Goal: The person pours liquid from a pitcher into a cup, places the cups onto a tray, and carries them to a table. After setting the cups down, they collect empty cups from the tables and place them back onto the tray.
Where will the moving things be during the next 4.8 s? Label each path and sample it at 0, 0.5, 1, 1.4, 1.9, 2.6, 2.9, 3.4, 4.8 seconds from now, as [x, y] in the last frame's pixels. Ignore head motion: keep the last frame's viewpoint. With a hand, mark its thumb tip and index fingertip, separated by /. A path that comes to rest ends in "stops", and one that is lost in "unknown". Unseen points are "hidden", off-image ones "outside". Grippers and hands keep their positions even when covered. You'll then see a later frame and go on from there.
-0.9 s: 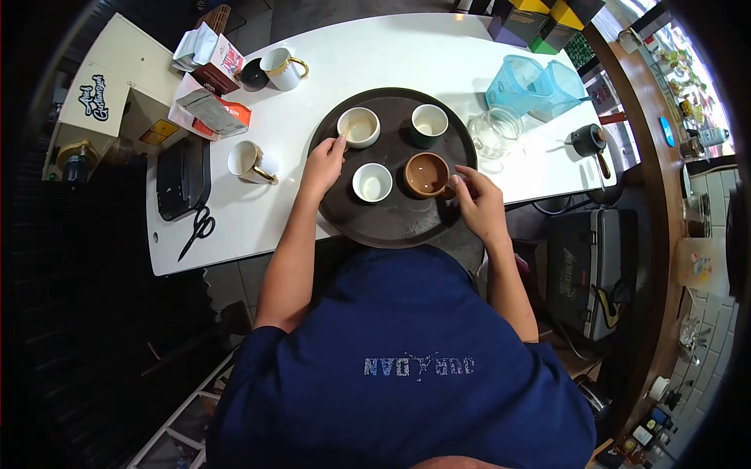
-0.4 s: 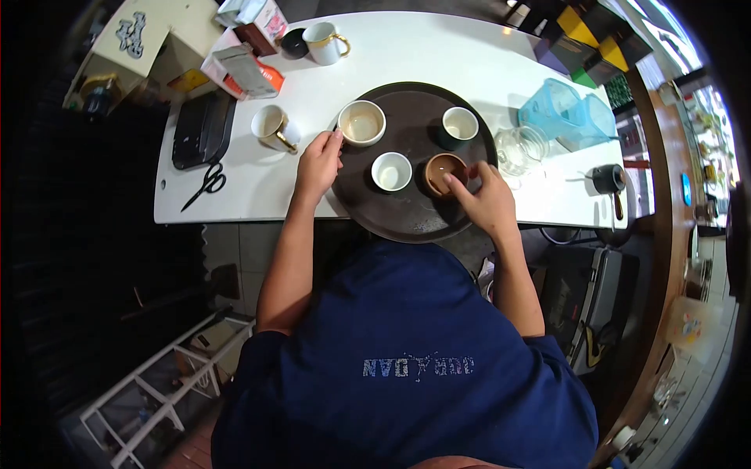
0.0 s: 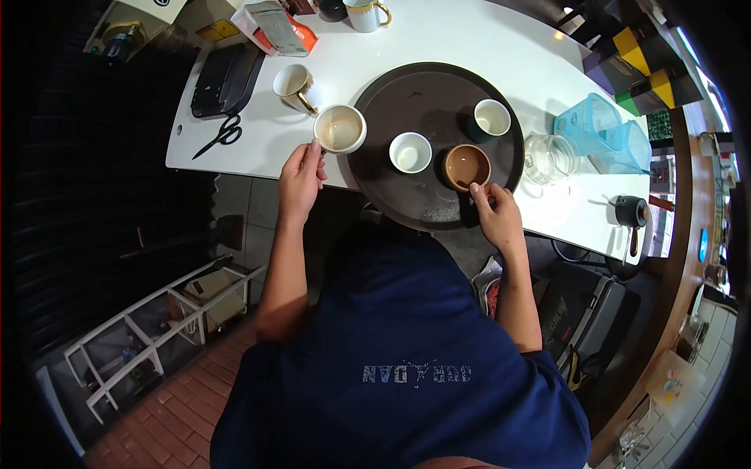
cream cup with gold handle: [340, 129] [290, 146] [251, 123] [249, 110] [255, 102] [257, 93] [259, 89] stops
brown ceramic cup: [467, 168] [476, 171] [473, 146] [360, 38] [342, 44] [337, 45] [335, 44] stops
left hand: [316, 140]/[326, 152] [269, 156]/[281, 166] [233, 130]/[242, 143] [234, 119]/[243, 133] [241, 110]/[251, 124] [246, 103]/[257, 115] [249, 97]/[260, 110] [252, 95]/[261, 106] [415, 177]/[411, 131]
right hand: [474, 185]/[484, 196] [492, 191]/[486, 203] [500, 179]/[485, 180] [379, 42]/[378, 60] [352, 44]/[354, 63] [345, 43]/[346, 61] [343, 42]/[344, 60] [334, 43]/[357, 50] [471, 121]/[514, 101]

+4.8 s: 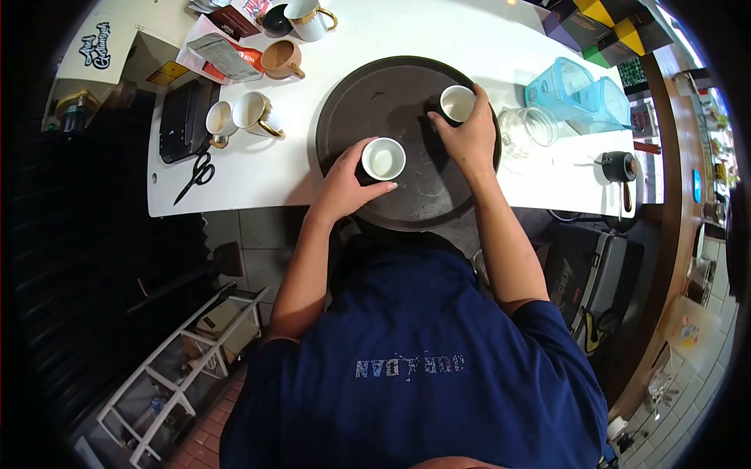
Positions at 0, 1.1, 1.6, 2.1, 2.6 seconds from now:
teal cup with white interior: [381, 161] [230, 169] [229, 154] [227, 146] [228, 145]
teal cup with white interior: [456, 106] [296, 85] [286, 88] [282, 90] [280, 92]
left hand: [393, 182]/[378, 136] [246, 170]/[226, 157] [243, 157]/[226, 143] [241, 150]/[223, 136] [245, 157]/[219, 150]
right hand: [438, 112]/[479, 83] [292, 101]/[302, 61] [284, 105]/[292, 66] [282, 107]/[286, 66] [297, 108]/[300, 63]

